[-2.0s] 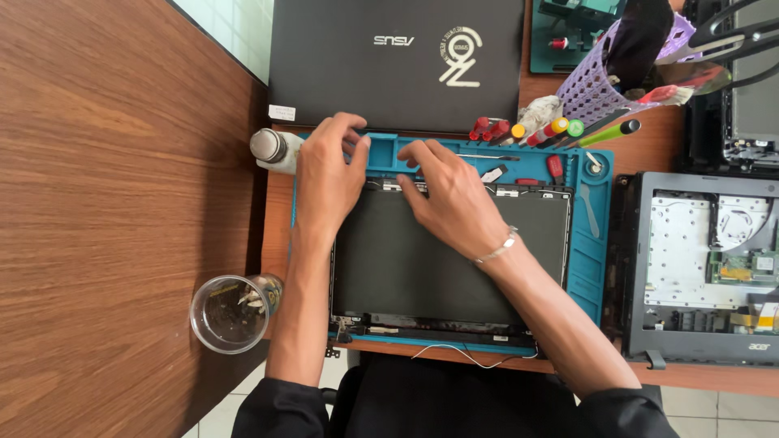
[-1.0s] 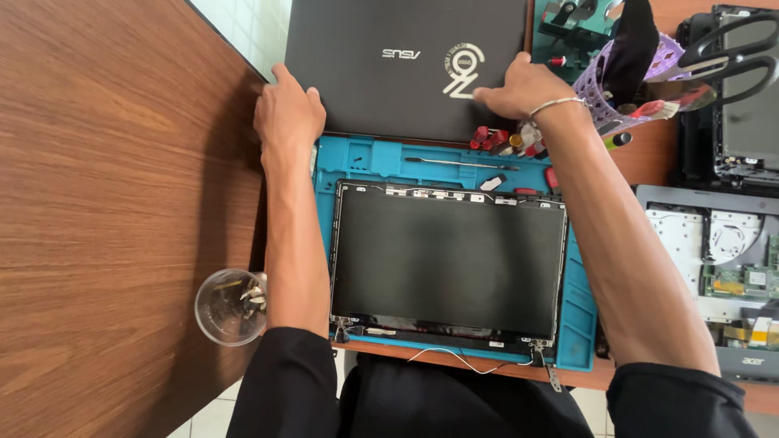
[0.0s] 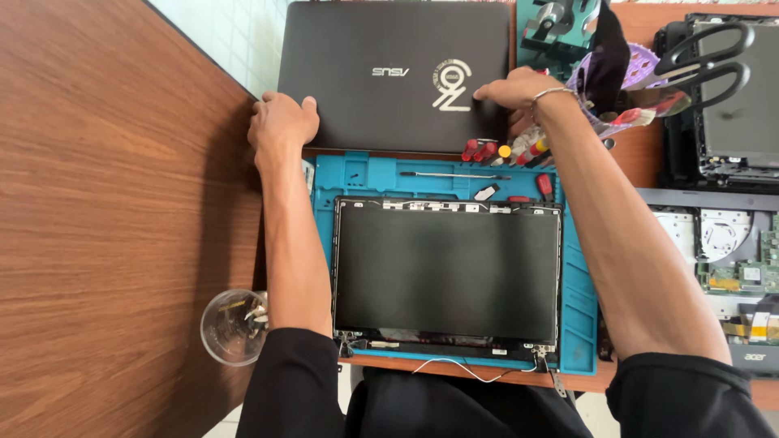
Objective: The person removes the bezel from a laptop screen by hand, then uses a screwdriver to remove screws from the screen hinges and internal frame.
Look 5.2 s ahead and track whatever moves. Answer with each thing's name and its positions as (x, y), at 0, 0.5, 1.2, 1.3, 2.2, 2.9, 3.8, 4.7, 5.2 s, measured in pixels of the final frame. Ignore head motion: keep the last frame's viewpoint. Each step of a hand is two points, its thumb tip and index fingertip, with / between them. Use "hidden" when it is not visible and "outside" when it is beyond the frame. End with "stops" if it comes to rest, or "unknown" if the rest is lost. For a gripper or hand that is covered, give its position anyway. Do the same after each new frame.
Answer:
left hand: (309, 100)/(268, 104) (306, 92)/(268, 95) (363, 145)/(346, 149) (383, 163)/(365, 161) (392, 162)/(383, 144) (288, 111)/(294, 97) (299, 105)/(292, 118) (299, 117)/(292, 124) (297, 115)/(292, 119)
right hand: (481, 94)/(510, 101) (459, 89)/(533, 71) (461, 85)/(526, 77) (464, 87)/(527, 74) (462, 87)/(526, 74) (460, 104)/(526, 76) (471, 115)/(520, 98) (478, 131)/(518, 124) (474, 134)/(516, 120)

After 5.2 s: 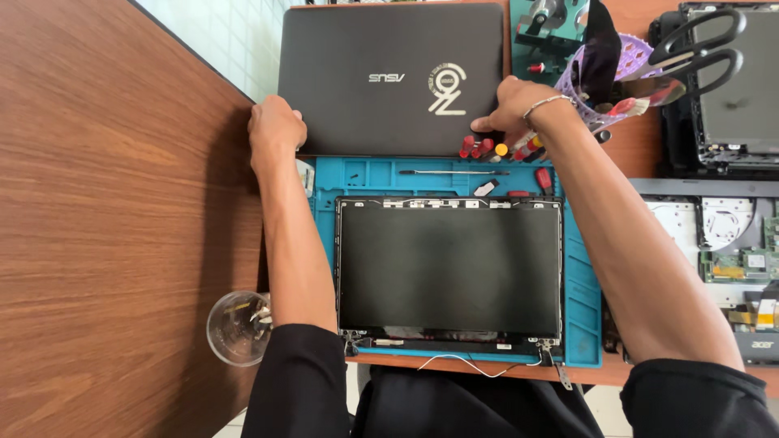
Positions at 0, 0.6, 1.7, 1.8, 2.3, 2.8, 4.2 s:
left hand: (296, 116)/(291, 120) (296, 121)/(287, 125) (311, 176)/(256, 151) (311, 179)/(257, 152) (347, 235)/(323, 213) (348, 257)/(337, 235) (364, 250)/(347, 228)
right hand: (474, 130)/(517, 115) (479, 130)/(514, 128) (454, 234)/(453, 197) (466, 232)/(466, 195) (527, 247)/(550, 202) (559, 272)/(574, 237) (573, 267)/(579, 235)

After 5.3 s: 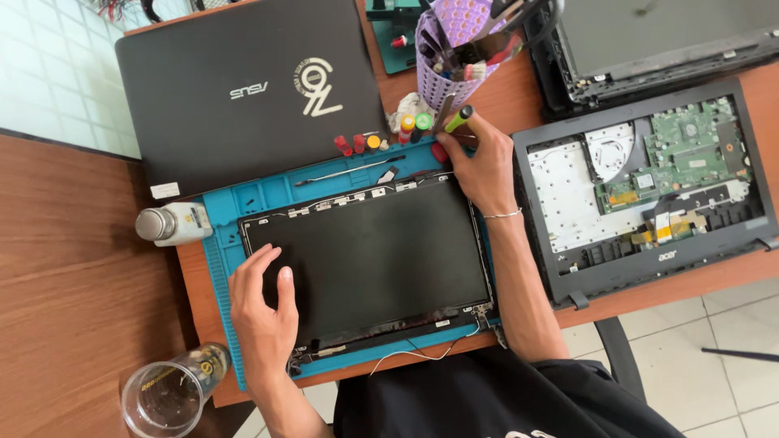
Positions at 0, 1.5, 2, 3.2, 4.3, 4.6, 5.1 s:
lime green screwdriver: (455, 123) (356, 277) (266, 277) (210, 294) (216, 298) (221, 296) (222, 294)
left hand: (286, 268)/(276, 250) (358, 290)/(351, 258) (259, 281)/(260, 272) (217, 308)/(239, 302) (220, 309)/(241, 307) (225, 307)/(245, 305) (228, 306)/(246, 302)
right hand: (440, 136)/(449, 123) (387, 281)/(387, 268) (386, 271)/(377, 223) (451, 245)/(476, 193) (470, 252)/(487, 203) stops

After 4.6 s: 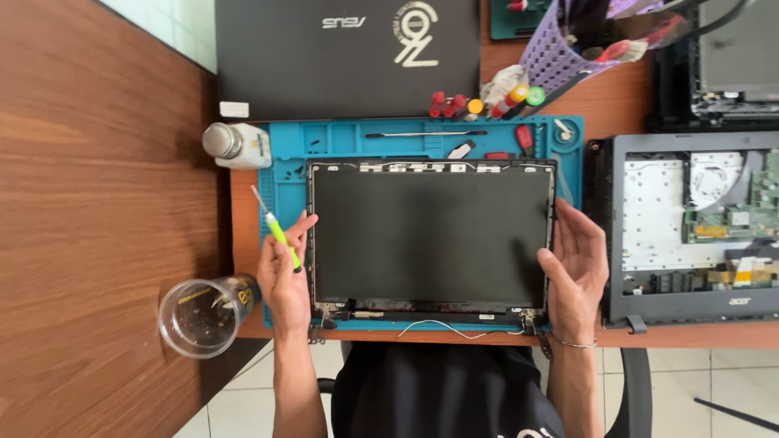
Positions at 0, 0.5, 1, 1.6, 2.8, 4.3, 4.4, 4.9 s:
lime green screwdriver: (278, 231) (279, 230) (276, 224) (278, 236) (279, 182) hidden hidden hidden
left hand: (278, 243)/(296, 246) (281, 243)/(298, 244) (276, 239)/(298, 239) (278, 252)/(298, 247) (279, 183)/(272, 187) (280, 146)/(268, 148) (285, 145)/(269, 152) (279, 161)/(278, 145)
right hand: (538, 251)/(567, 209) (541, 247)/(568, 205) (530, 251)/(554, 211) (499, 278)/(512, 234) (340, 213)/(332, 174) (330, 207)/(320, 161) stops

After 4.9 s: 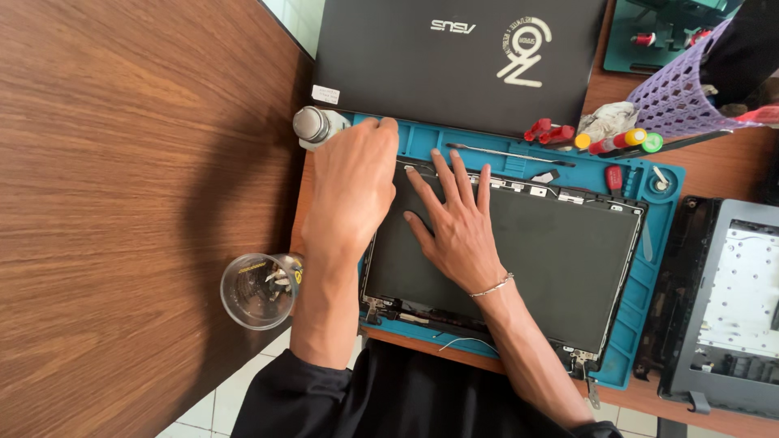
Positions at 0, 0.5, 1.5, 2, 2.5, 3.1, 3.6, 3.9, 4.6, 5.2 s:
left hand: (377, 164)/(381, 149) (376, 155)/(382, 144) (385, 153)/(383, 152) (389, 155)/(383, 156) (387, 156)/(382, 156) (390, 158)/(389, 147) (382, 157)/(382, 148) (380, 155)/(383, 146) (384, 154)/(385, 144) (386, 149)/(383, 152)

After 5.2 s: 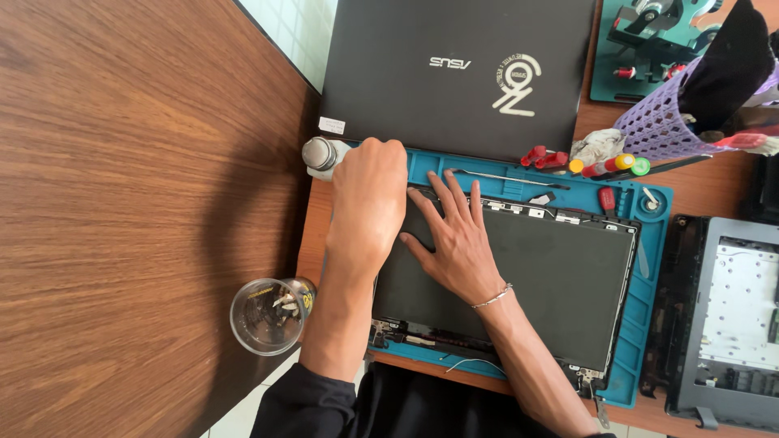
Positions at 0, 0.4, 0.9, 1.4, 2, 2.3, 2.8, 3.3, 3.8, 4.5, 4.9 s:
left hand: (389, 171)/(387, 174) (390, 171)/(388, 171) (397, 169)/(389, 172) (379, 184)/(382, 174) (391, 174)/(379, 175) (374, 182)/(377, 177) (376, 186)/(378, 169) (389, 175)/(374, 178) (364, 172)/(368, 168) (356, 177)/(363, 168) (376, 183)/(368, 186)
right hand: (404, 238)/(411, 188) (404, 237)/(411, 187) (404, 237)/(411, 189) (405, 237)/(412, 191) (404, 238)/(412, 193) (403, 238)/(411, 193) (403, 237)/(410, 191) (408, 233)/(414, 189) (414, 195)/(414, 180) (402, 178)/(399, 164) (423, 214)/(425, 183)

